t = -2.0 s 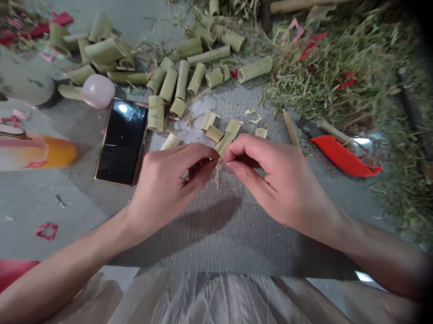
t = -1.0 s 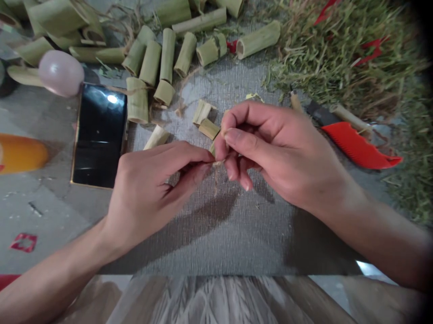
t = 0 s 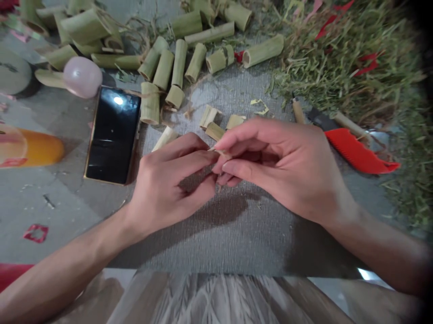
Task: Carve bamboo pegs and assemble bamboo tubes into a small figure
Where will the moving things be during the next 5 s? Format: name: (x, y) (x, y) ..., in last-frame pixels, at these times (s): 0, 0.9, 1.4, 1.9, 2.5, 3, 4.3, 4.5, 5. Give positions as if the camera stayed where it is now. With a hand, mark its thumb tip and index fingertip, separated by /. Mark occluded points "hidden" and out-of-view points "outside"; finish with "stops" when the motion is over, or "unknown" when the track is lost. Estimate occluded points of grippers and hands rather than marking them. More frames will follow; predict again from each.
red utility knife: (354, 149) (354, 149) (354, 149) (354, 149) (354, 149) (354, 149) (354, 149) (354, 149) (350, 137)
small flat bamboo peg: (221, 154) (222, 166) (222, 167) (224, 171) (224, 179) (223, 182) (268, 232) (279, 213) (261, 177)
bamboo tube figure strung on twine: (221, 131) (226, 140) (226, 139) (226, 141) (225, 147) (226, 151) (231, 159) (231, 154) (231, 154)
left hand: (213, 168)/(221, 175) (230, 174)/(209, 189) (231, 172)/(213, 188) (230, 174)/(213, 193) (231, 181)/(213, 198) (236, 183)/(217, 199) (257, 234)/(258, 243) (268, 217)/(268, 222) (266, 185)/(270, 193)
right hand: (219, 166)/(219, 157) (225, 161)/(232, 170) (223, 165)/(232, 170) (220, 168)/(234, 168) (221, 173)/(237, 173) (221, 179)/(239, 177) (287, 233)/(286, 249) (293, 224)/(289, 234) (340, 136)/(332, 138)

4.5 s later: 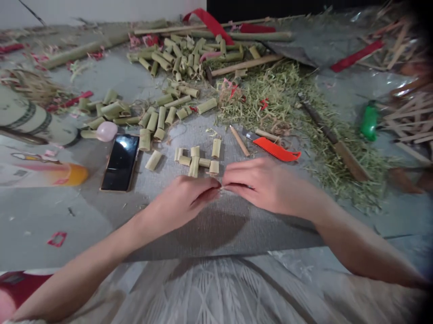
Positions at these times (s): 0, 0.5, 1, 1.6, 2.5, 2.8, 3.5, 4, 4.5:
red utility knife: (274, 148) (262, 142) (236, 183) (231, 186) (230, 189) (230, 188) (228, 189) (231, 186) (231, 187)
small flat bamboo peg: (221, 187) (205, 167) (205, 170) (210, 175) (210, 178) (210, 178) (212, 179) (205, 174) (209, 176)
left hand: (217, 193)/(219, 197) (208, 171)/(213, 176) (209, 175)/(214, 176) (209, 179)/(214, 180) (205, 183)/(213, 189) (206, 183)/(215, 190) (207, 184)/(215, 189) (206, 178)/(214, 182) (207, 182)/(218, 181)
right hand: (224, 189)/(227, 198) (256, 142)/(257, 145) (228, 180)/(226, 179) (214, 183)/(230, 186) (212, 187)/(228, 191) (211, 187)/(228, 191) (210, 185)/(227, 191) (211, 186)/(228, 188) (212, 186)/(228, 188)

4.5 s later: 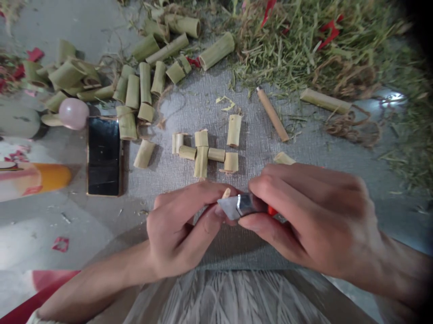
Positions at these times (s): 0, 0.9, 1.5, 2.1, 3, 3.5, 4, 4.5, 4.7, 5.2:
red utility knife: (262, 206) (262, 207) (259, 209) (258, 211) (256, 216) (265, 216) (261, 211) (275, 189) (267, 184) (277, 176)
small flat bamboo peg: (226, 194) (226, 195) (226, 195) (227, 197) (228, 205) (225, 204) (232, 198) (215, 188) (214, 185) (218, 182)
left hand: (223, 204)/(242, 207) (221, 205)/(238, 207) (219, 204)/(238, 207) (219, 208)/(241, 212) (216, 213)/(242, 216) (218, 214)/(239, 228) (224, 208)/(242, 219) (217, 197)/(229, 197) (217, 196)/(225, 193) (220, 189)/(227, 191)
right hand: (233, 220)/(257, 206) (234, 219)/(258, 207) (230, 216)/(254, 211) (228, 221)/(253, 214) (231, 228)/(255, 212) (241, 232)/(258, 211) (238, 225)/(257, 211) (275, 208)/(267, 190) (263, 196)/(263, 187) (268, 179)/(263, 169)

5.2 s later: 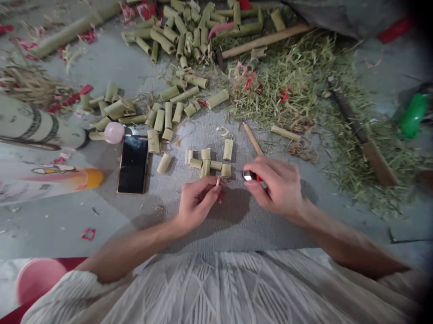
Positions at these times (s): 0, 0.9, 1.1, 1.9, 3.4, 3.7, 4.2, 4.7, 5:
red utility knife: (253, 177) (241, 184) (239, 193) (239, 194) (238, 195) (238, 197) (240, 196) (237, 193) (239, 197)
small flat bamboo peg: (219, 182) (218, 185) (220, 187) (224, 185) (227, 188) (226, 189) (226, 188) (225, 187) (226, 190)
left hand: (220, 186)/(225, 189) (221, 189)/(227, 193) (221, 191)/(227, 194) (225, 188)/(231, 192) (231, 195)/(239, 198) (228, 194)/(238, 196) (228, 193)/(235, 197) (227, 191)/(235, 196) (227, 195)/(235, 198)
right hand: (247, 178)/(246, 174) (238, 189)/(239, 188) (230, 196)/(240, 197) (230, 194)/(240, 197) (229, 198)/(238, 198) (231, 197)/(239, 200) stops

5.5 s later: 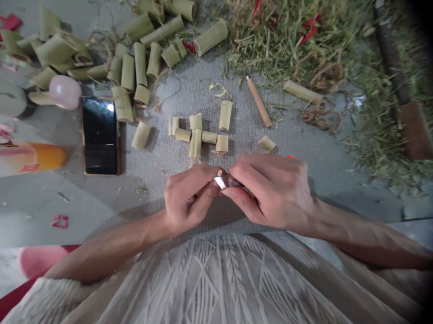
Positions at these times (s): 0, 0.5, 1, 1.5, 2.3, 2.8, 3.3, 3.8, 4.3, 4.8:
red utility knife: (235, 182) (236, 179) (232, 176) (228, 184) (233, 179) (232, 179) (254, 162) (272, 157) (263, 166) (261, 172)
small flat bamboo peg: (220, 174) (221, 170) (220, 171) (216, 172) (220, 174) (221, 175) (219, 162) (230, 180) (228, 182) (230, 186)
left hand: (220, 182)/(237, 183) (221, 179)/(234, 180) (223, 176)/(238, 178) (219, 181)/(227, 188) (222, 181)/(230, 188) (222, 184)/(230, 193) (220, 171)/(229, 174) (226, 185)/(224, 186) (223, 184)/(222, 190) (225, 186)/(226, 192)
right hand: (223, 185)/(238, 188) (219, 186)/(235, 183) (222, 182)/(234, 185) (216, 186)/(229, 181) (221, 187)/(235, 186) (221, 188)/(232, 185) (243, 170)/(246, 177) (234, 178)/(238, 190) (233, 183)/(242, 194) (238, 189)/(253, 195)

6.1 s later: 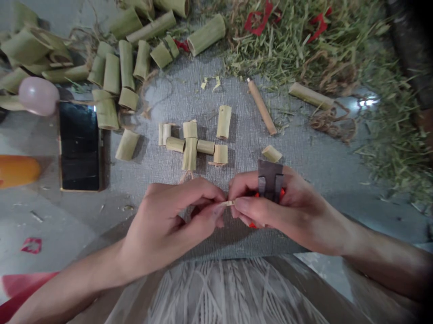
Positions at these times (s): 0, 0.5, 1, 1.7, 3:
red utility knife: (269, 187) (269, 133) (250, 170) hidden hidden
small flat bamboo peg: (227, 204) (99, 146) (91, 185) (187, 144) (195, 161)
bamboo tube figure strung on twine: (190, 148) (190, 148) (190, 148) (188, 133) (191, 137)
left hand: (219, 206)/(225, 216) (105, 153)/(96, 152) (94, 190)/(92, 191) (191, 142)/(187, 156) (192, 165)/(192, 174)
right hand: (229, 202)/(241, 224) (263, 132)/(262, 111) (181, 187)/(178, 191) (190, 151)/(180, 165) (201, 146)/(196, 160)

